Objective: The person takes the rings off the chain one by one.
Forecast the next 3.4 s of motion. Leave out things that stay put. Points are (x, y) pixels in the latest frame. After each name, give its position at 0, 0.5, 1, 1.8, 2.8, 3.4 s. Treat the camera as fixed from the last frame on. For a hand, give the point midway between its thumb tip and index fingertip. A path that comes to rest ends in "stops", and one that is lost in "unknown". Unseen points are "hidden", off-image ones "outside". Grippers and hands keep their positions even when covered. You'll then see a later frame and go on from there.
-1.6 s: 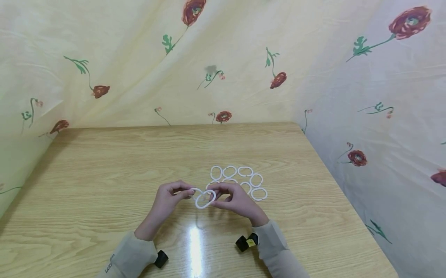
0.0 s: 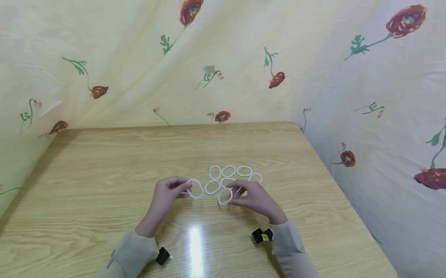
white plastic oval ring: (194, 188) (194, 189) (196, 191) (200, 196) (202, 199) (203, 201)
left hand: (197, 184) (196, 184) (198, 187) (203, 194) (205, 202) (205, 202)

